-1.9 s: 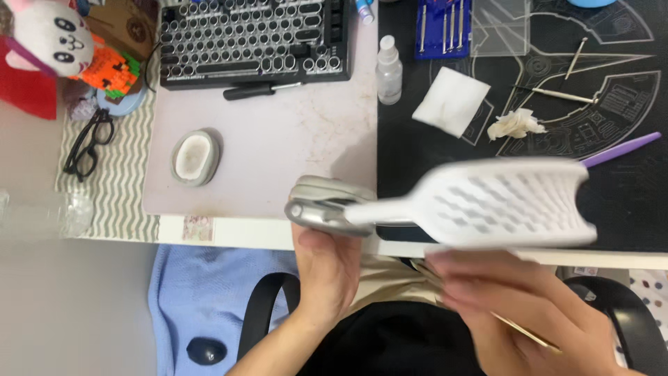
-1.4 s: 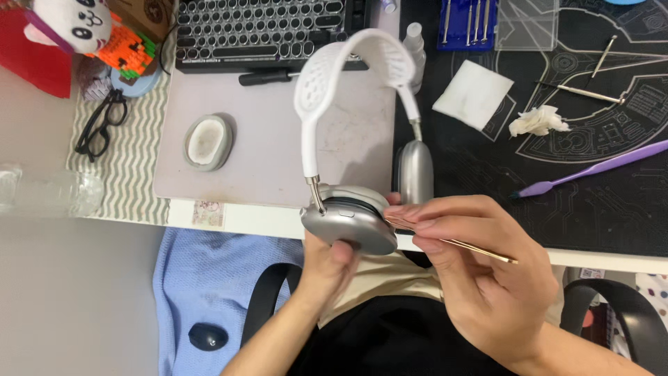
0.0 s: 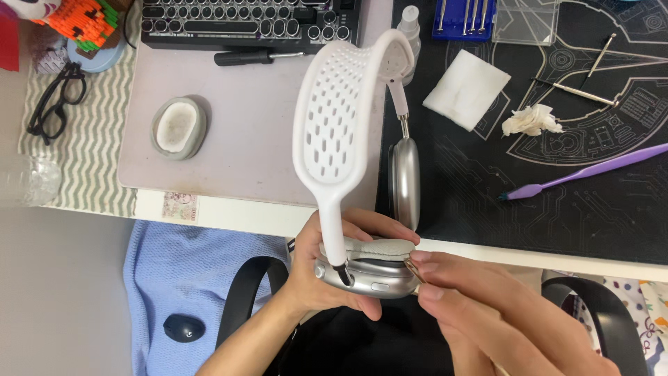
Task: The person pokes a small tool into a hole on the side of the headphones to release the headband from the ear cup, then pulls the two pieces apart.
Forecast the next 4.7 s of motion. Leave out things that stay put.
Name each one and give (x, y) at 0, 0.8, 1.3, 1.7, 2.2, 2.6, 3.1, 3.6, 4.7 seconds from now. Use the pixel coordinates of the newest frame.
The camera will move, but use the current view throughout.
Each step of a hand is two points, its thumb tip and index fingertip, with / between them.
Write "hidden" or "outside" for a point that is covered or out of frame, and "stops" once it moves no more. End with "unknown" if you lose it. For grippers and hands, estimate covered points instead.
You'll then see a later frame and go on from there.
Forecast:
silver headphones with white headband: (365, 274) (373, 274) (376, 271) (376, 271) (379, 277) (377, 274) (372, 269) (381, 279) (383, 278)
gold metal tweezers: (420, 278) (459, 300) (492, 322) (482, 320) (434, 275) (469, 297) (462, 296) (488, 317) (453, 292)
left hand: (370, 317)/(369, 242) (374, 320)/(377, 238) (381, 316)/(377, 238) (379, 316)/(376, 236) (385, 322)/(381, 242) (382, 319)/(379, 239) (376, 312)/(367, 233) (386, 323)/(381, 243) (391, 320)/(386, 241)
right hand: (430, 292)/(417, 292) (490, 313)/(486, 301) (457, 310)/(450, 291) (452, 312)/(446, 287) (437, 325)/(436, 281) (464, 350)/(441, 291) (496, 330)/(480, 305) (469, 313)/(463, 284) (472, 317)/(453, 301)

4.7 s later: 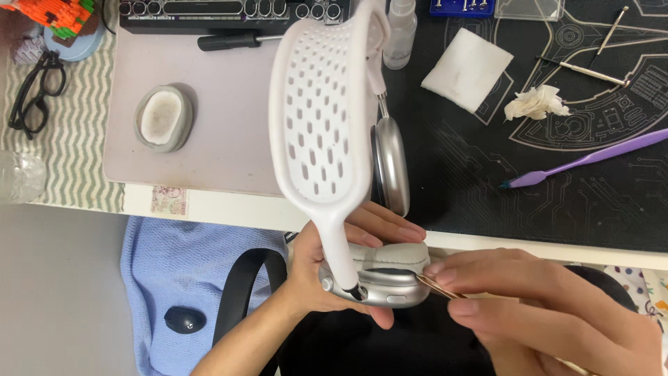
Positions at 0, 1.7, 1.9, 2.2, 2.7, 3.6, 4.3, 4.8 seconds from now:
gold metal tweezers: (451, 296) hidden (467, 300) (503, 280) (501, 316) (479, 281) (496, 307) (500, 313)
left hand: (385, 327)/(378, 243) (387, 331)/(384, 251) (383, 330)/(378, 248) (380, 331)/(373, 245) (369, 328)/(370, 246) (375, 323)/(376, 248) (380, 326)/(381, 250) (377, 319)/(382, 257)

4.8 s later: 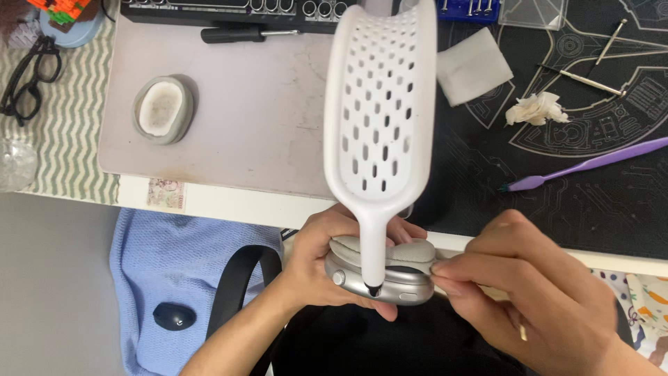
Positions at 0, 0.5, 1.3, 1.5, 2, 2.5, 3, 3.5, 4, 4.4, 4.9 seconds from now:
silver headphones with white headband: (380, 278) (385, 285) (380, 285) (379, 286) (380, 289) (381, 292) (379, 278) (356, 266) (361, 274) (361, 270) (371, 285)
gold metal tweezers: (514, 319) (539, 354) (514, 343) (513, 367) (510, 366) (481, 370) (478, 363) (508, 345) (513, 319) (506, 335) (477, 328)
left hand: (389, 322)/(394, 260) (394, 328)/(383, 246) (385, 329)/(381, 246) (382, 331)/(375, 247) (380, 332)/(380, 249) (384, 341)/(386, 254) (384, 319)/(380, 238) (351, 308)/(360, 231) (353, 314)/(364, 238) (354, 310)/(365, 238) (363, 325)/(376, 253)
right hand: (444, 277)/(447, 267) (441, 288)/(431, 272) (432, 282)/(435, 273) (427, 278)/(416, 283) (424, 294)/(411, 273) (446, 307)/(426, 266) (434, 305)/(428, 274) (424, 280)/(419, 262) (420, 275)/(418, 267) (424, 271)/(417, 267) (426, 288)/(424, 278)

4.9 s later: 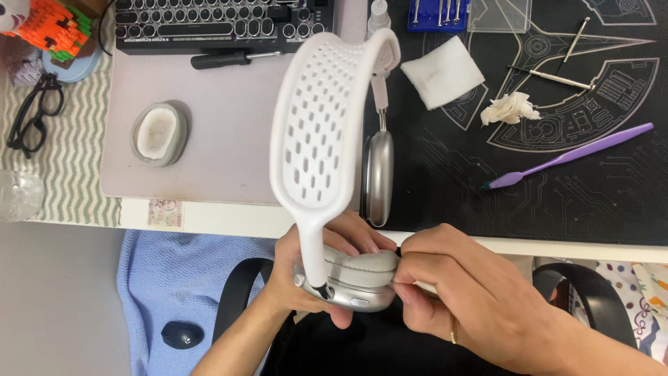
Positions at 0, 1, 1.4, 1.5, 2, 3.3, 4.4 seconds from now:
silver headphones with white headband: (348, 284) (321, 254) (325, 259) (323, 257) (278, 241) (322, 223) (283, 229)
gold metal tweezers: (449, 319) (456, 295) (442, 310) (436, 310) (486, 257) (354, 357) (325, 228)
left hand: (341, 322)/(351, 253) (291, 284)/(311, 225) (295, 294)/(314, 227) (291, 289)/(314, 225) (218, 255)/(280, 188) (284, 182)/(341, 175) (230, 192)/(308, 161)
right hand: (401, 283)/(399, 274) (403, 267)/(406, 265) (381, 264)/(383, 259) (383, 270)/(384, 264) (411, 244)/(418, 227) (308, 361)/(288, 305) (283, 279)/(254, 206)

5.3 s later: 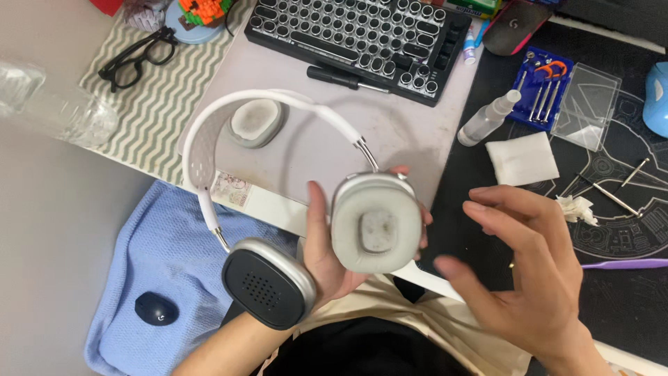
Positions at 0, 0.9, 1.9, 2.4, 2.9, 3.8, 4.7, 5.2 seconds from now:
silver headphones with white headband: (376, 223) (367, 202) (376, 205) (405, 203) (417, 205) (393, 210) (417, 224) (431, 233)
gold metal tweezers: (514, 264) (458, 194) hidden hidden hidden (491, 223) hidden hidden
left hand: (310, 185)/(408, 173) (308, 176)/(386, 155) (344, 170)/(375, 160) (379, 171)/(399, 163) (383, 174)/(395, 163) (371, 166)/(415, 178) (402, 186)/(416, 192) unknown
right hand: (441, 260)/(475, 208) (464, 207)/(459, 188) (570, 165)/(570, 150) (401, 246)/(418, 204) (409, 247)/(430, 201) (413, 249)/(458, 207) (411, 232)/(428, 197) (436, 253)/(432, 225)

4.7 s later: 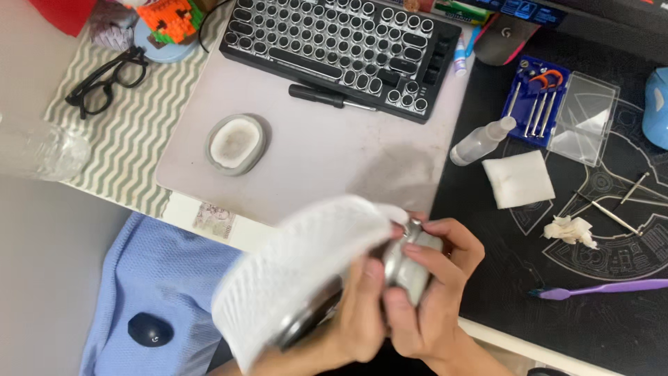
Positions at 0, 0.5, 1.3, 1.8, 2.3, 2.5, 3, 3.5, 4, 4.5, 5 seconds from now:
silver headphones with white headband: (405, 266) (420, 284) (423, 299) (408, 290) (384, 226) (391, 225) (397, 213) stops
gold metal tweezers: hidden hidden hidden hidden (460, 254) (449, 238) (449, 266) (448, 302) (422, 319) outside outside
grey oval ear cushion: (237, 144) (237, 144) (237, 144) (237, 144) (237, 144) (237, 144) (237, 144) (273, 226) (351, 326) (348, 346) (344, 344)
right hand: (396, 289)/(414, 248) (421, 336)/(417, 297) (456, 369)/(457, 281) (490, 309)/(458, 254) (435, 253)/(431, 208) (418, 242)/(418, 199) (418, 259)/(429, 226) (400, 318)/(381, 290) (383, 348)/(384, 328) outside outside

